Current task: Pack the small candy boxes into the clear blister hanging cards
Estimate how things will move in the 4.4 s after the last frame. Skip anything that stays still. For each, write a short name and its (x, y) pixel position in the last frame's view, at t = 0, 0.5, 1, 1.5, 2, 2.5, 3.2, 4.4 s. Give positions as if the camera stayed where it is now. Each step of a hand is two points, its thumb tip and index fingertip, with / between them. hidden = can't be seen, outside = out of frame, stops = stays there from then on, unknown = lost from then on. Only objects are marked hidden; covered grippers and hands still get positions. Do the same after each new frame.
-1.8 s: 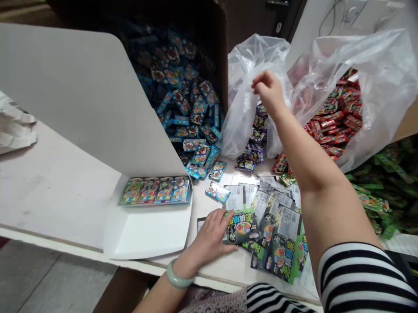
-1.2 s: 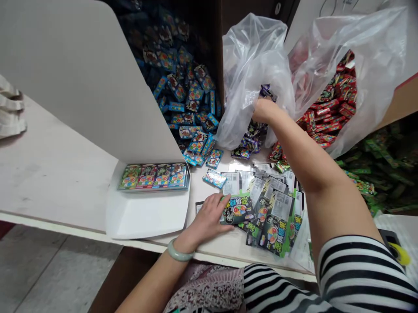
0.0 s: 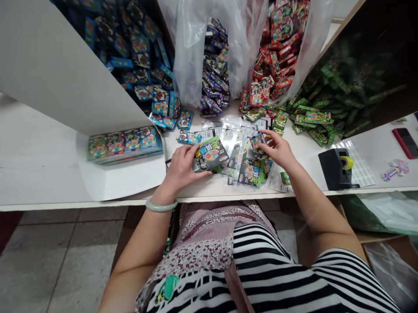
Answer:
clear blister card with black and green print: (206, 156) (208, 162) (216, 170) (218, 171) (218, 171) (219, 170) (195, 182) (211, 168)
small purple candy box: (257, 142) (254, 151) (249, 166) (246, 162) (246, 168) hidden hidden hidden
small blue candy box: (189, 137) (189, 137) (189, 137) (189, 137) (189, 137) (189, 137) (182, 129) (251, 151)
left hand: (210, 171)/(200, 143) (212, 180)/(203, 149) (217, 186)/(212, 154) (217, 189)/(213, 157) (221, 190)/(216, 155) (222, 189)/(213, 154) (203, 207)/(182, 164) (215, 187)/(205, 155)
right hand: (258, 143)/(258, 131) (258, 162)/(254, 143) (254, 178)/(238, 160) (248, 172)/(236, 153) (246, 179)/(235, 160) (242, 161)/(233, 148) (189, 135)/(189, 132) (247, 161)/(251, 142)

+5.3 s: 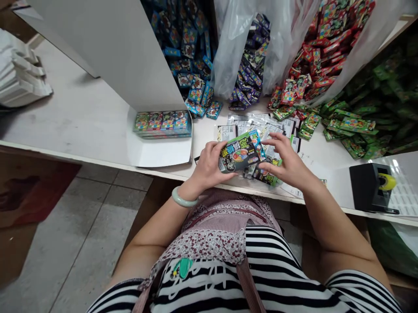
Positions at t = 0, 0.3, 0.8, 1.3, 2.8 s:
clear blister card with black and green print: (238, 153) (244, 174) (238, 186) (240, 189) (242, 190)
left hand: (238, 174)/(229, 141) (241, 171)/(238, 148) (232, 177)/(229, 158) (234, 165)/(236, 164) (236, 172)/(238, 163)
right hand: (254, 167)/(258, 142) (259, 157)/(254, 148) (251, 168)/(251, 160) (249, 168)/(254, 167) (250, 169)/(251, 170)

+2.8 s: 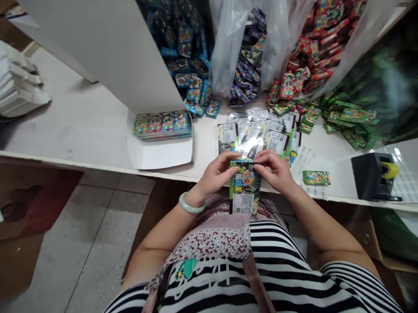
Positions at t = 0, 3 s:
clear blister card with black and green print: (245, 186) (155, 122)
left hand: (239, 169)/(239, 160) (137, 128)/(142, 116)

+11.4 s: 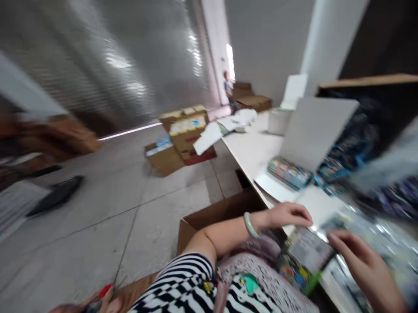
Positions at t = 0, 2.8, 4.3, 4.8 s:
clear blister card with black and green print: (306, 258) (317, 264) (324, 254) (323, 232)
left hand: (320, 230)/(310, 225) (334, 239)/(329, 235) (342, 255)/(334, 235) (316, 206)/(318, 200)

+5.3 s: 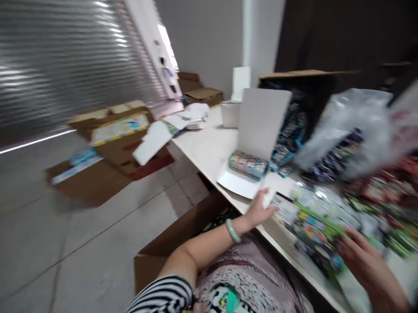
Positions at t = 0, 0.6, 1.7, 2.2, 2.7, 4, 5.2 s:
clear blister card with black and green print: (306, 224) (288, 213) (291, 214) (292, 213) (290, 214) (294, 220) (298, 221)
small green candy box: hidden (411, 238) (356, 227) (335, 234) (338, 233) (333, 236) (332, 238)
left hand: (283, 211)/(274, 192) (288, 228)/(297, 198) (289, 233)/(298, 200) (290, 232)/(299, 200) (289, 232)/(298, 201) (291, 238)/(304, 206) (292, 243)/(310, 211)

